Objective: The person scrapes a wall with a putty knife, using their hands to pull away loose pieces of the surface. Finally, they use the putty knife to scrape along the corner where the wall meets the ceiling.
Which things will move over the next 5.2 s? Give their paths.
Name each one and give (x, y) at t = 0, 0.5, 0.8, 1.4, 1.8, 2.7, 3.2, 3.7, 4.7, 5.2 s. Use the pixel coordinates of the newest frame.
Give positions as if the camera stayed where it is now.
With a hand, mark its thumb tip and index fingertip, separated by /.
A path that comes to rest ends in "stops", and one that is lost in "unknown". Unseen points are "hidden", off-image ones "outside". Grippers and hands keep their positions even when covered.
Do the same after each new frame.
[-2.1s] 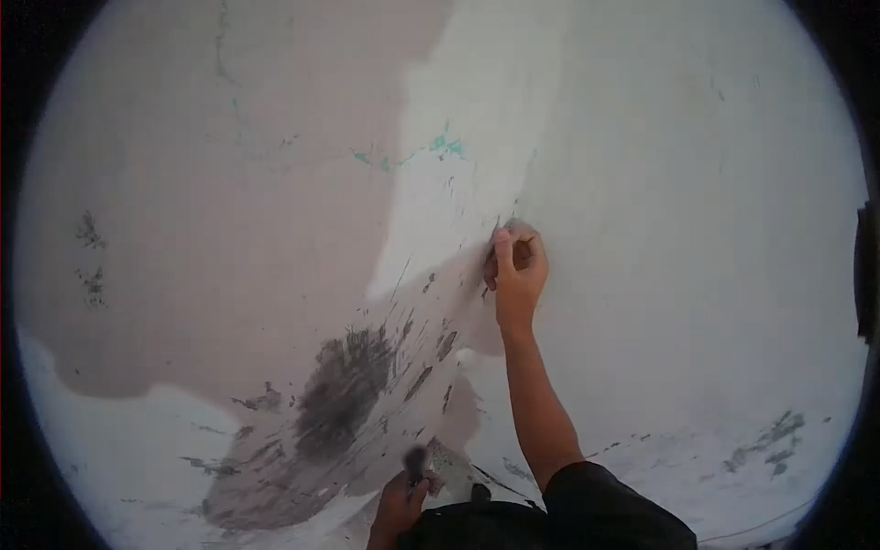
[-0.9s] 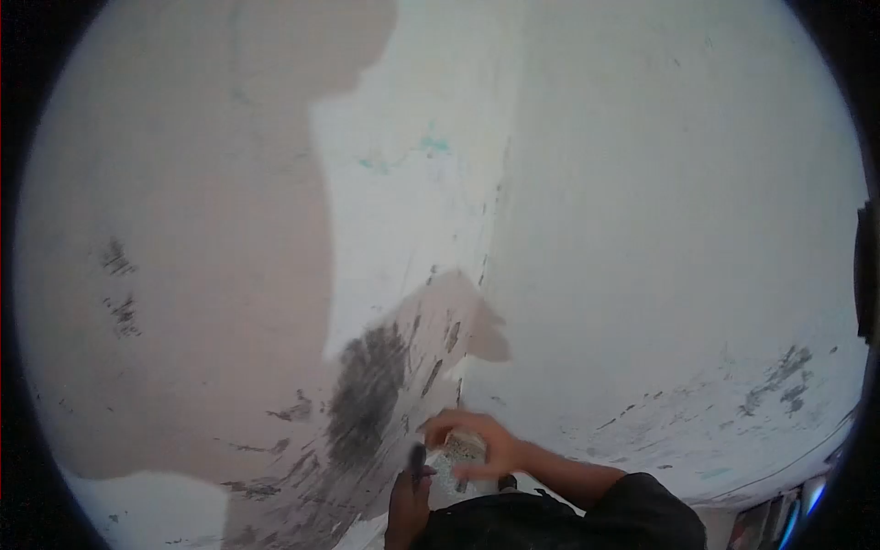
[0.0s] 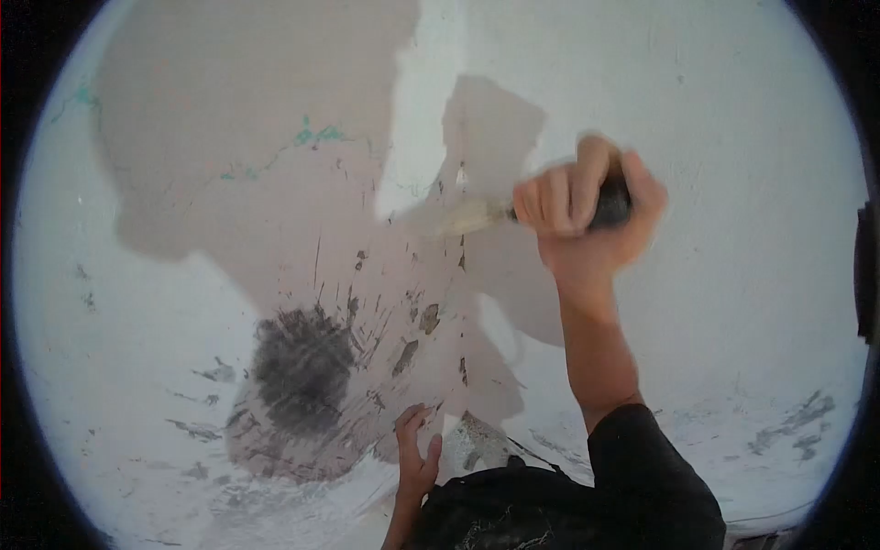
black-handled putty knife: (523, 212) (490, 177) (502, 163) (488, 171) (494, 179) (519, 138) (527, 118) (462, 182) (513, 336) hidden
left hand: (439, 436)/(425, 410) (439, 434)/(438, 418) (442, 428)/(440, 413) (434, 430)/(434, 415) (436, 430)/(438, 416) (447, 428)/(449, 416) (420, 494)/(419, 490) (429, 504)/(427, 501) (415, 482)/(414, 479) unknown
right hand: (640, 151)/(596, 212) (591, 99)/(563, 149) (610, 81)/(580, 135) (599, 83)/(568, 137) (588, 91)/(560, 143) (583, 59)/(551, 117) (642, 44)/(596, 101) (527, 81)/(512, 133) (500, 348)/(502, 353) unknown

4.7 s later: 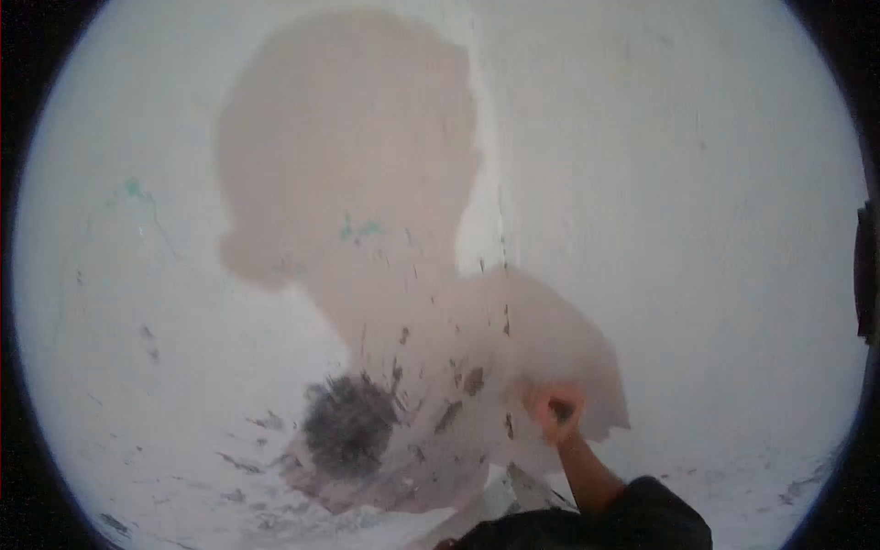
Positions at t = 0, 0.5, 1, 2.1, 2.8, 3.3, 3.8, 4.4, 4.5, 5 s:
black-handled putty knife: (547, 404) hidden hidden (492, 405) (499, 292) (508, 416) (545, 287) (563, 292) (566, 279) (558, 257)

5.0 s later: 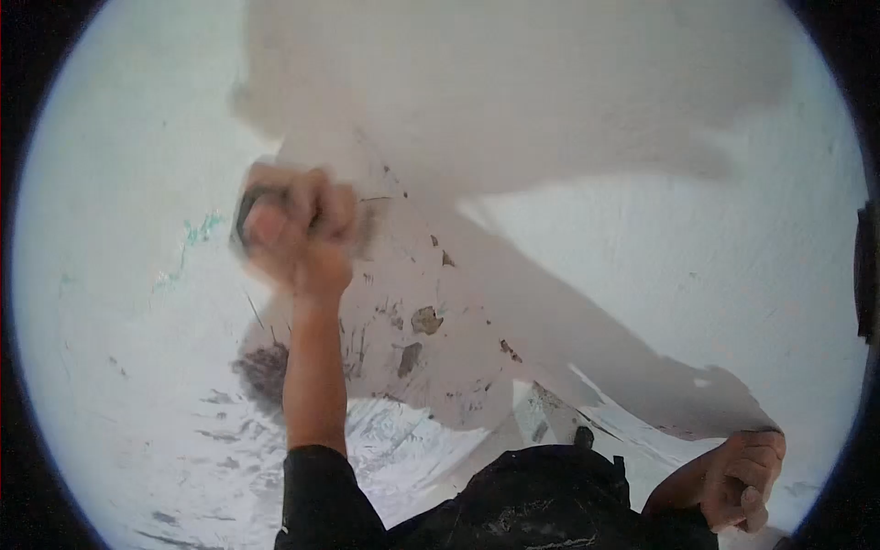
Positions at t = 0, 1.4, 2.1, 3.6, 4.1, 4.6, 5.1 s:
black-handled putty knife: (303, 221) (334, 243) (331, 231) (286, 236) (292, 279) (313, 268) (329, 270)
left hand: (255, 227)/(302, 213) (324, 259)/(333, 248) (319, 260)/(345, 239) (317, 200)/(339, 233) (277, 282)/(323, 276) (362, 226)/(368, 238) (361, 229)/(358, 266)

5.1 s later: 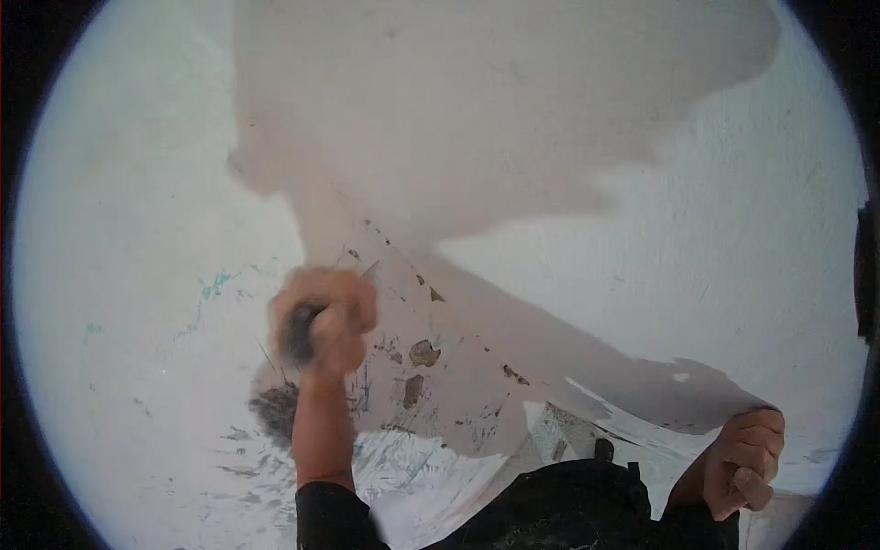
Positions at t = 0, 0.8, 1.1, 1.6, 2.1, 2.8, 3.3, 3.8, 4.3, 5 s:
black-handled putty knife: (320, 315) (338, 331) (468, 401) (490, 472) (460, 458) (368, 318) (338, 292) (271, 276) (290, 287) (316, 292)
left hand: (340, 282)/(344, 310) (356, 304)/(358, 311) (475, 409)/(490, 376) (521, 470)/(512, 443) (415, 475)/(398, 440) (314, 452)/(309, 444) stops
right hand: (734, 493)/(741, 477) (732, 490)/(737, 475) (721, 493)/(729, 475) (503, 500)/(496, 421) (449, 478)/(445, 451) (397, 298)/(395, 323) (364, 269)/(341, 251) (247, 190)/(262, 222) (278, 210)/(313, 257) (302, 258)/(345, 285)

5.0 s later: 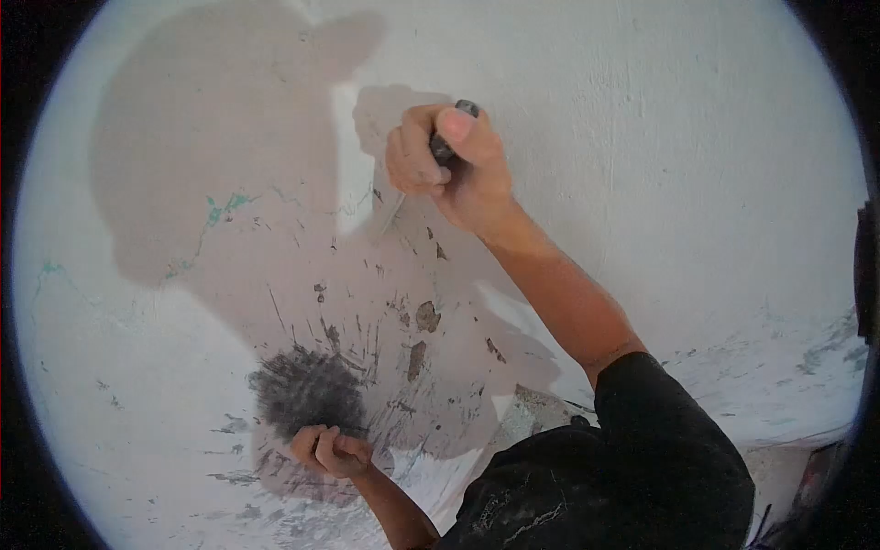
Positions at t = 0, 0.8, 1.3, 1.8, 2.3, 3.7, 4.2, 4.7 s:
black-handled putty knife: (421, 170) (400, 129) (403, 139) (403, 145) (403, 134) (399, 129) (399, 128) (398, 161)
right hand: (449, 111)/(436, 176) outside/(449, 104) (442, 20)/(443, 112) (477, 18)/(443, 123) (430, 28)/(421, 128) (410, 48)/(408, 121) (450, 30)/(432, 120) (407, 83)/(415, 135)

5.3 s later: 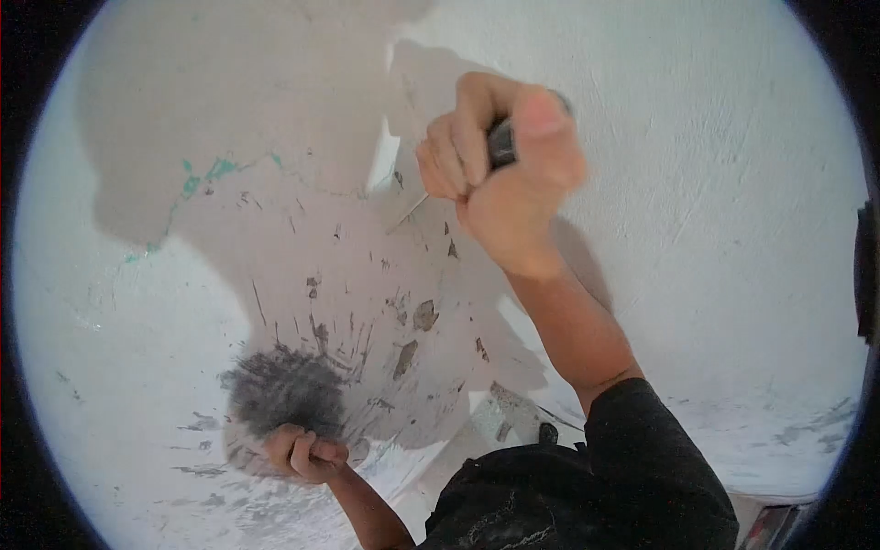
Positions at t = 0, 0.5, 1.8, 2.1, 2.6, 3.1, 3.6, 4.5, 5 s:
black-handled putty knife: (458, 169) (459, 151) (426, 296) (425, 282) (407, 321) (409, 358) (425, 396) (424, 364) (419, 332)
right hand: (607, 81)/(493, 154) (582, 42)/(476, 133) (403, 388)/(431, 311) (483, 412)/(463, 353) (430, 449)/(412, 397) (421, 477)/(403, 434) (442, 496)/(435, 440) (440, 487)/(438, 425) (431, 464)/(432, 417)

